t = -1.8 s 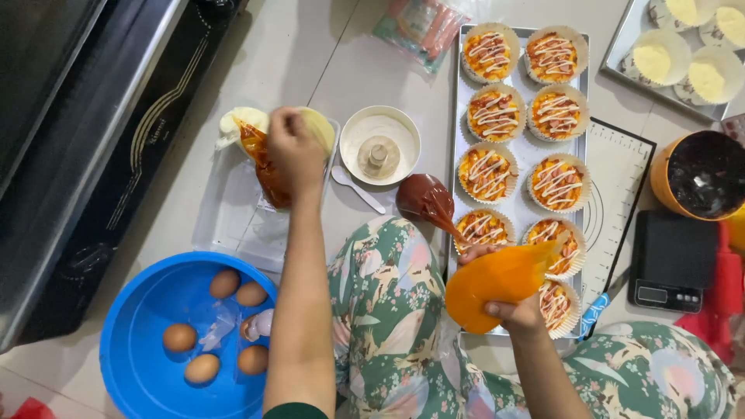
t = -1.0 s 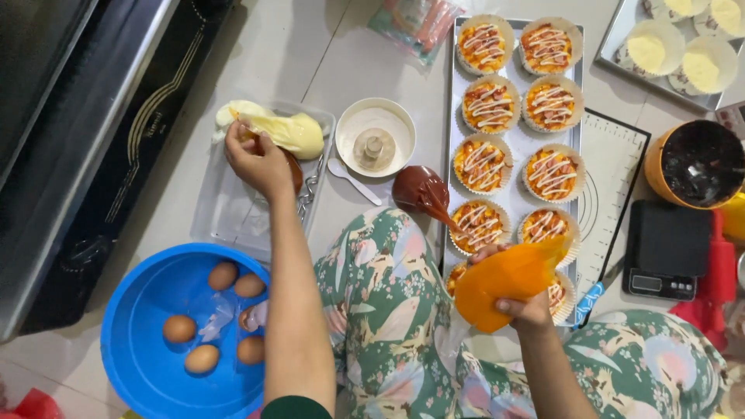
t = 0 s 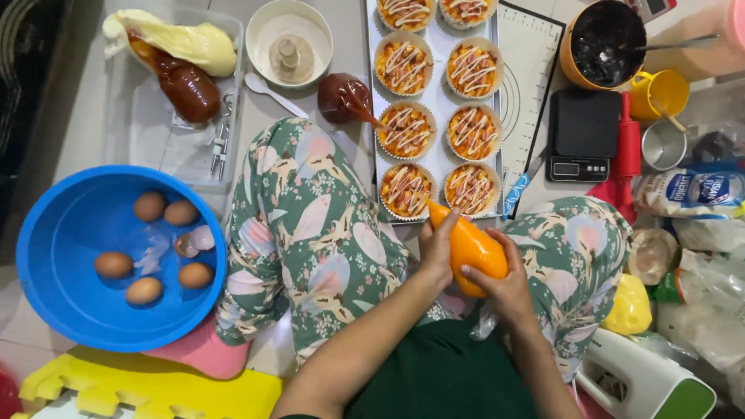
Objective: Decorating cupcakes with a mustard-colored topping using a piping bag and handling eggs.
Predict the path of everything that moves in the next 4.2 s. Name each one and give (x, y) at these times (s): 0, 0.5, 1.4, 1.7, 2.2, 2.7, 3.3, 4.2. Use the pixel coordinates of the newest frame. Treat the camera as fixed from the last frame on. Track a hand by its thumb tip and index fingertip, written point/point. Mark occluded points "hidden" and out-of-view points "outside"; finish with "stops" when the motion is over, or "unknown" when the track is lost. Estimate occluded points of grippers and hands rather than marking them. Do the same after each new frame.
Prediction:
orange piping bag: (471, 250) (455, 234) (447, 227) (454, 220) (463, 222) (469, 224) (463, 241) (485, 240)
left hand: (461, 209)/(453, 214) (439, 193)/(427, 199) (428, 189)/(417, 197) (437, 181)/(426, 188) (447, 187)/(438, 197) (454, 187)/(443, 195) (447, 207)/(438, 213) (470, 204)/(462, 214)
right hand: (458, 274)/(489, 230) (441, 252)/(461, 212) (439, 245)/(451, 208) (445, 233)/(461, 202) (455, 232)/(470, 202) (464, 231)/(477, 206) (470, 250)/(470, 226) (494, 247)/(496, 222)

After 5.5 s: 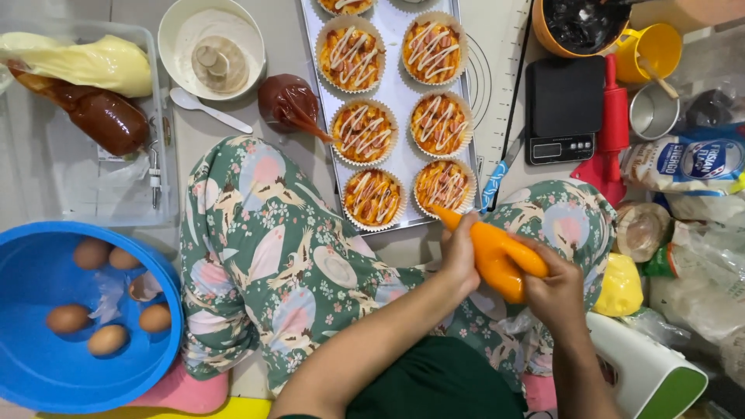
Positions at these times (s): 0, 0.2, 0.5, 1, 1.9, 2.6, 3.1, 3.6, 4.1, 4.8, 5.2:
orange piping bag: (498, 254) (520, 234) (509, 263) (515, 257) (497, 150) (521, 157) (526, 172) (518, 191) (409, 167) (430, 171) (425, 190)
left hand: (480, 212)/(468, 220) (509, 186)/(493, 196) (491, 220)/(478, 230) (503, 215)/(492, 225) (481, 104)/(471, 122) (506, 108)/(496, 125) (509, 127)/(505, 142) (504, 141)/(492, 152) (383, 128)/(385, 137) (404, 129)/(403, 142) (402, 147)/(401, 161)
right hand: (519, 268)/(512, 239) (541, 248)/(538, 217) (538, 281)/(525, 248) (544, 274)/(534, 243) (528, 162)/(515, 123) (552, 171)/(542, 133) (562, 191)/(550, 153) (549, 208)/(543, 170) (439, 176)/(413, 142) (460, 182)/(444, 151) (460, 201)/(437, 171)

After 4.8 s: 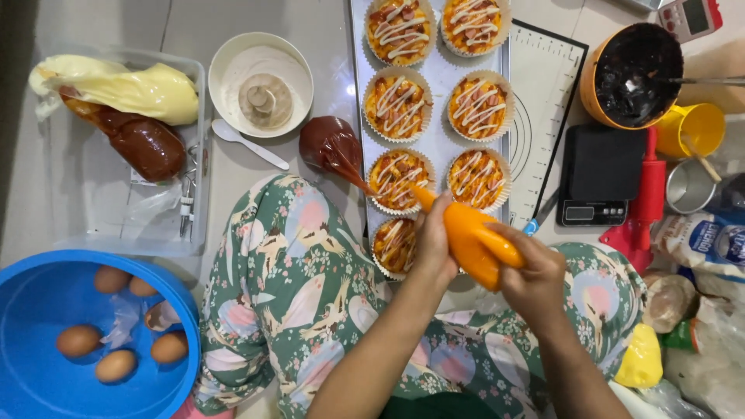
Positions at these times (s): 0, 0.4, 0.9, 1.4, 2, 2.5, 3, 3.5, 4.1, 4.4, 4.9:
orange piping bag: (473, 239) (464, 256) (475, 257) (488, 186) (470, 137) (486, 137) (493, 148) (484, 160) (461, 120) (523, 122) (546, 153)
left hand: (451, 193)/(444, 201) (444, 208)/(438, 217) (455, 211)/(450, 220) (469, 126)/(456, 133) (441, 86)/(435, 102) (461, 86)/(454, 102) (468, 100)/(462, 116) (456, 107)/(448, 122) (434, 72)/(431, 87) (489, 59)/(445, 83) (517, 105)/(497, 111)
right hand: (504, 256)/(493, 225) (501, 274)/(483, 244) (507, 273)/(494, 244) (521, 203)/(510, 173) (502, 147)/(490, 114) (520, 149)/(504, 115) (526, 157)/(511, 126) (519, 172)/(510, 142) (489, 127)/(480, 92) (557, 138)/(567, 110) (585, 172)/(572, 136)

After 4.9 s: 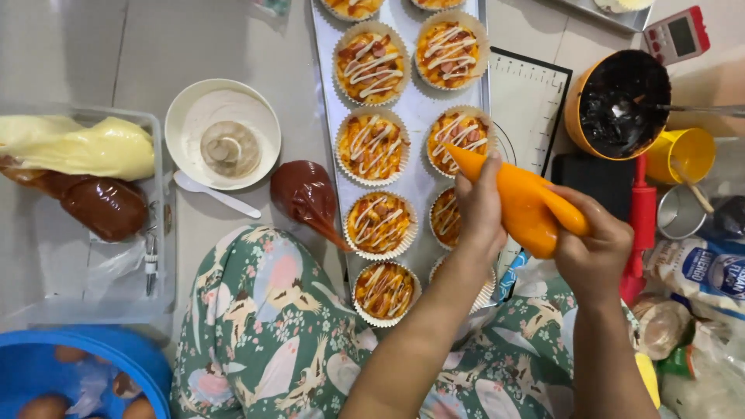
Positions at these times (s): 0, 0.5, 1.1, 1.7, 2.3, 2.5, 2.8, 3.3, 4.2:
orange piping bag: (526, 206) (524, 213) (535, 219) (551, 221) (549, 229) (561, 224) (537, 137) (531, 86) (532, 122)
left hand: (493, 156)/(474, 154) (495, 165)/(481, 161) (508, 166)/(499, 166) (527, 168)/(515, 170) (526, 178)/(520, 181) (538, 164)/(528, 167) (507, 75)/(496, 89) (509, 30)/(498, 41) (504, 70)/(500, 79)
right hand: (567, 228)/(553, 191) (568, 239)/(552, 199) (576, 247)/(564, 208) (591, 251)/(579, 214) (589, 260)/(578, 222) (599, 250)/(597, 219) (576, 168)/(568, 125) (568, 106)/(562, 71) (574, 146)/(565, 105)

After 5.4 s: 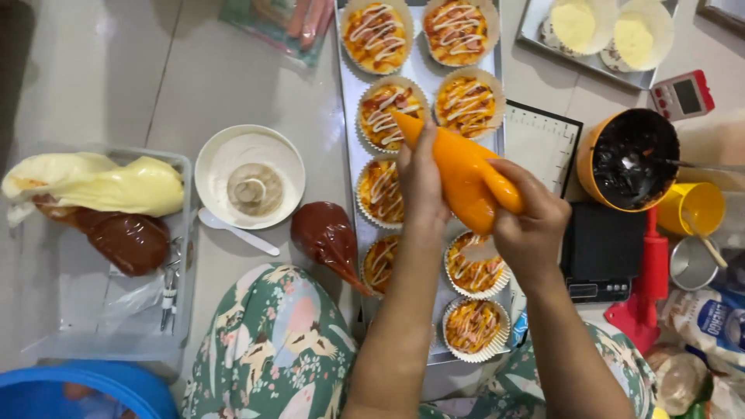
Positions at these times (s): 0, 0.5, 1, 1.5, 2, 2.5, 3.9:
orange piping bag: (467, 176) (474, 155) (484, 165) (485, 176) (473, 191) (479, 197) (417, 44)
left hand: (432, 123)/(431, 124) (443, 106)/(443, 114) (456, 116)/(456, 126) (450, 130)/(454, 139) (439, 146)/(441, 155) (440, 146)/(446, 158) (388, 65)/(360, 44)
right hand: (503, 199)/(491, 165) (514, 174)/(499, 142) (523, 188)/(509, 154) (522, 196)/(508, 169) (514, 210)/(495, 184) (515, 210)/(515, 182) (410, 65)/(458, 50)

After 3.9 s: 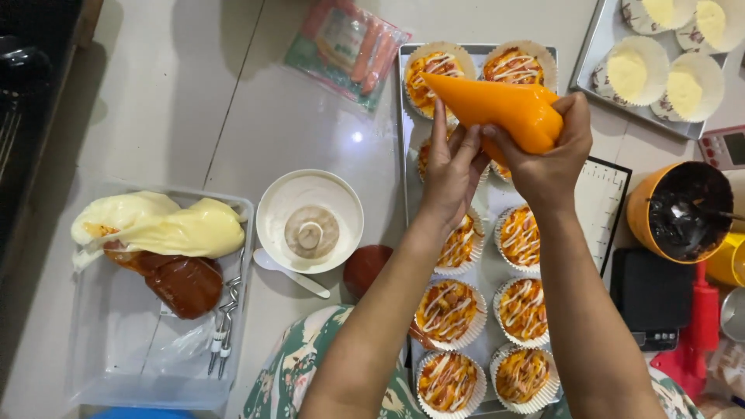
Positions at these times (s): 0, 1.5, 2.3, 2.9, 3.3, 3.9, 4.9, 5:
orange piping bag: (503, 108) (531, 105) (572, 127) (582, 94) (590, 86) (582, 112) (597, 136) (597, 134)
left hand: (474, 128)/(435, 100) (359, 113)/(351, 98) (386, 118)/(383, 101) (387, 121)/(383, 104) (386, 120)/(384, 103) (386, 120)/(382, 102) (389, 121)/(387, 106) (398, 124)/(394, 108)
right hand: (493, 127)/(548, 117) (543, 99)/(561, 126) (615, 119)/(629, 129) (614, 76)/(623, 97) (615, 68)/(620, 91) (605, 97)/(610, 120) (617, 121)/(628, 145) (619, 121)/(626, 145)

